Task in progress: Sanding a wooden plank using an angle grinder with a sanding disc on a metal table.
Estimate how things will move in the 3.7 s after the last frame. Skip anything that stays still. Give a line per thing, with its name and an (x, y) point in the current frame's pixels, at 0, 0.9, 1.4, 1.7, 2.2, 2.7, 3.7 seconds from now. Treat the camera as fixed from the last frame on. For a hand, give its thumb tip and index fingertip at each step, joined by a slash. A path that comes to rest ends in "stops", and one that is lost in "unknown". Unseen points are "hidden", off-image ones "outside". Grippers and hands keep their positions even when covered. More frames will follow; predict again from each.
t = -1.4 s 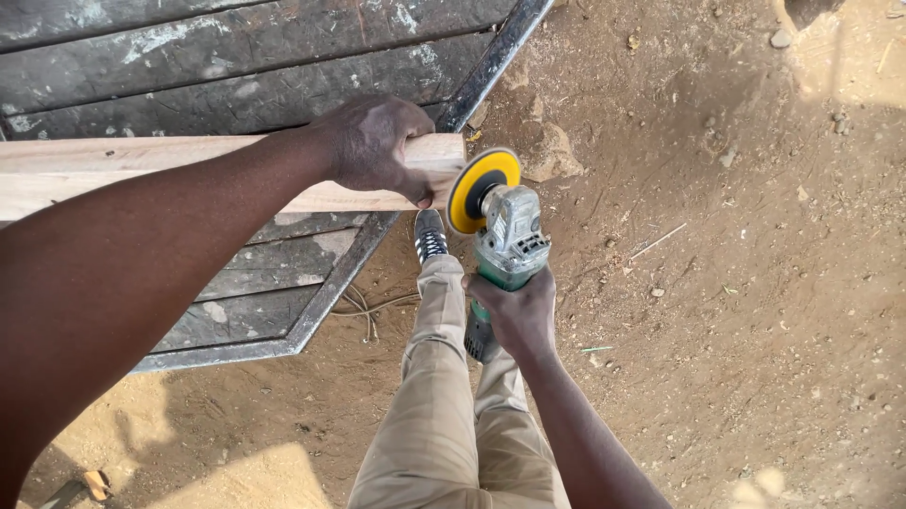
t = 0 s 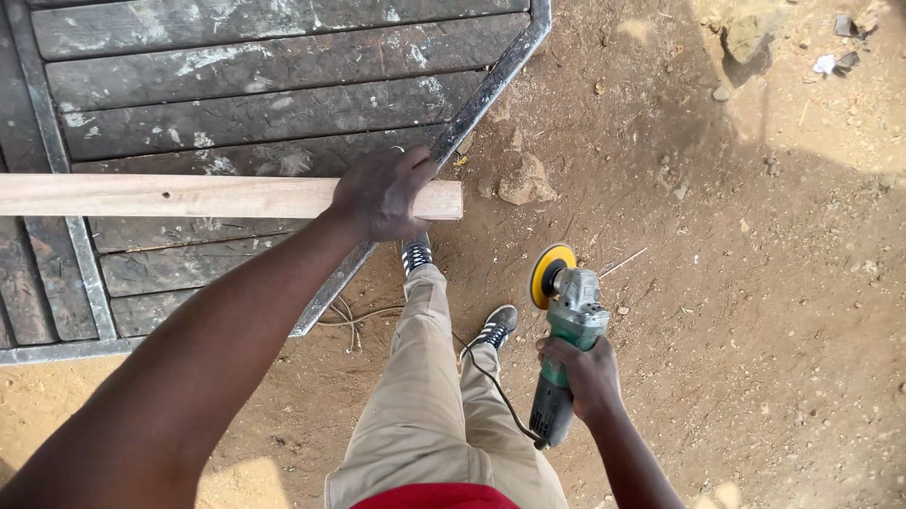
long pale wooden plank: (156, 195) outside outside (27, 224) (80, 217) (78, 275) outside
green angle grinder with yellow sanding disc: (572, 325) (569, 247) (495, 219) (511, 178) (458, 141) (534, 175) (705, 347)
left hand: (421, 234)/(428, 175) (99, 191)/(61, 204) (37, 164)/(39, 226) (82, 194)/(90, 250) outside outside/(12, 269) outside
right hand: (540, 348)/(547, 338) (533, 284)/(539, 270) (459, 272)/(482, 255) (479, 257)/(497, 244) (424, 215)/(446, 187) (497, 245)/(518, 228) (662, 382)/(675, 367)

